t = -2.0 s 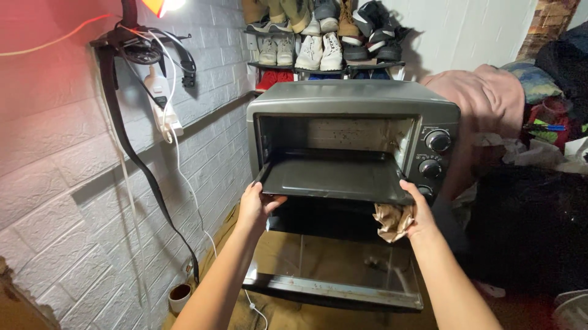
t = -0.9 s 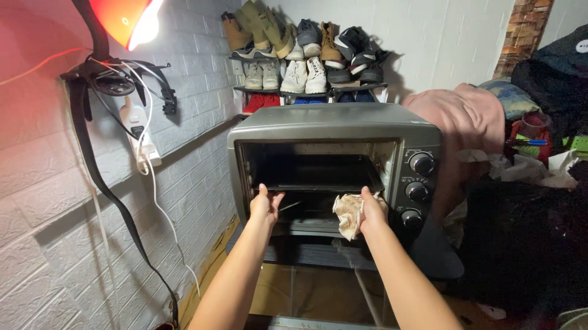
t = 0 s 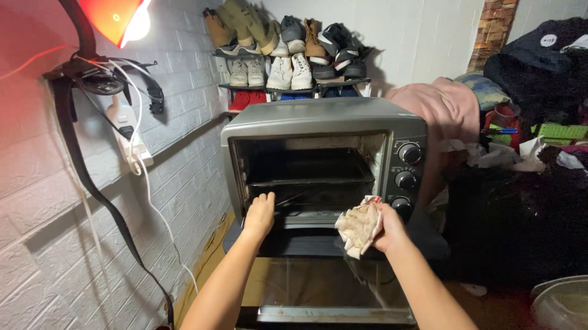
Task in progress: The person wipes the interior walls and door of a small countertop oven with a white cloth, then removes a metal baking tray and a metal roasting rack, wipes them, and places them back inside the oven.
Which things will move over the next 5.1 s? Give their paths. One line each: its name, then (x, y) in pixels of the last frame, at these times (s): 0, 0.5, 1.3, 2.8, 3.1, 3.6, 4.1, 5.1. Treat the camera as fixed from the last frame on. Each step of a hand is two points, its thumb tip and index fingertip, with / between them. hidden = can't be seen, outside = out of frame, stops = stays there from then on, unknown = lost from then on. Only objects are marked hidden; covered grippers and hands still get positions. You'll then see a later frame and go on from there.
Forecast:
stained white cloth: (359, 227) (367, 223) (354, 213) (360, 217) (378, 212) (382, 227) (383, 215) (391, 222)
metal rotisserie spit with prongs: (283, 202) (263, 220) (316, 248) (336, 239) (342, 242) (328, 234) (342, 237) (326, 240)
left hand: (266, 211)/(270, 200) (250, 243)/(237, 238) (285, 270)/(274, 273) (311, 271)/(305, 277) (314, 273)/(306, 278) (288, 271)/(286, 269) (309, 284)/(303, 267) (289, 284)/(280, 303)
right hand: (373, 203)/(359, 205) (392, 205)/(367, 197) (375, 195)/(362, 196) (383, 196)/(380, 193) (400, 194)/(394, 191) (407, 211)/(389, 207) (385, 203)/(395, 198) (387, 205)/(385, 205)

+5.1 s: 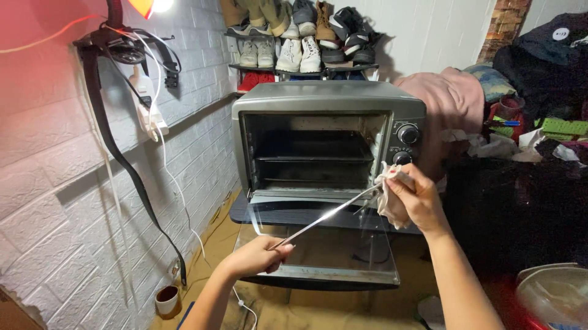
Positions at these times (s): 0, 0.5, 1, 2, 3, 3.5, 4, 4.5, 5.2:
stained white cloth: (392, 197) (397, 209) (387, 215) (334, 212) (319, 219) (348, 184) (316, 218) (339, 201) (346, 194)
metal rotisserie spit with prongs: (328, 215) (325, 224) (327, 228) (347, 196) (339, 198) (339, 203) (334, 191) (347, 197) (335, 198)
left hand: (291, 252)/(283, 268) (281, 242)/(271, 243) (287, 255)/(275, 264) (329, 248)/(302, 241) (311, 239)/(298, 236) (307, 248)/(311, 240) (311, 244)/(309, 233) (317, 245)/(319, 241) (320, 247)/(316, 237)
right hand: (389, 181)/(388, 181) (391, 187)/(386, 187) (379, 198)/(375, 195) (342, 196)/(342, 193) (330, 210)/(322, 211) (366, 173)/(366, 159) (330, 208)/(323, 210) (357, 183)/(355, 176) (368, 175)/(352, 175)

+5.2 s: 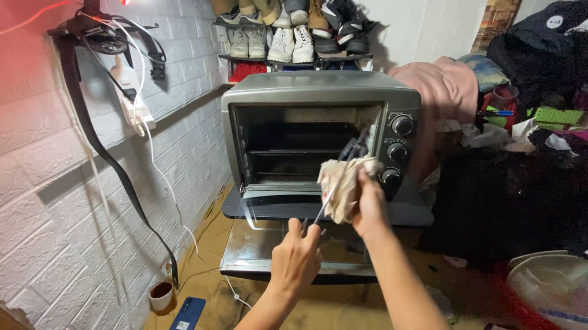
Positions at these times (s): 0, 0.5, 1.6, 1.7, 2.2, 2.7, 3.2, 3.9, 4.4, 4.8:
stained white cloth: (344, 187) (324, 211) (366, 187) (348, 217) (429, 163) (371, 195) (394, 178) (378, 205) (396, 190) (380, 216)
metal rotisserie spit with prongs: (333, 191) (337, 180) (310, 217) (309, 223) (312, 207) (332, 215) (317, 213) (317, 223) (301, 211) (313, 227)
left hand: (319, 241)/(314, 231) (334, 249)/(314, 222) (272, 222)/(252, 225) (280, 223)/(258, 227) (273, 218)/(255, 224) (306, 230)/(298, 240) (277, 230)/(262, 254) (276, 236)/(257, 248) (264, 230)/(250, 254) (274, 237)/(260, 251)
right hand: (366, 167)/(350, 167) (331, 197)/(323, 196) (369, 194)/(361, 186) (353, 219)/(345, 213) (429, 152)/(424, 150) (399, 182)/(394, 173) (410, 179)/(394, 167) (379, 187)/(375, 179) (417, 188)/(411, 171) (379, 200)/(371, 199)

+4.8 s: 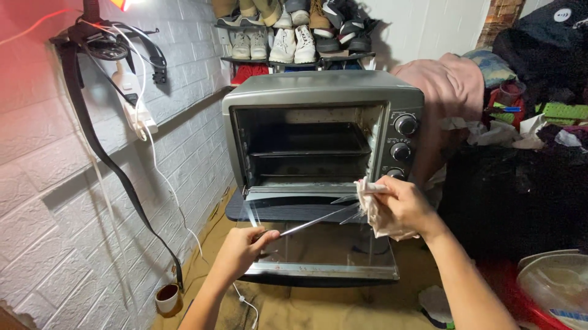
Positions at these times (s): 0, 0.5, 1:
stained white cloth: (380, 210) (395, 185) (362, 192)
metal rotisserie spit with prongs: (314, 222) (328, 221) (323, 214)
left hand: (276, 233)/(262, 247) (298, 243)/(284, 249) (303, 234)/(292, 246)
right hand: (380, 194)/(371, 193) (407, 169)/(403, 172) (377, 183)/(378, 166)

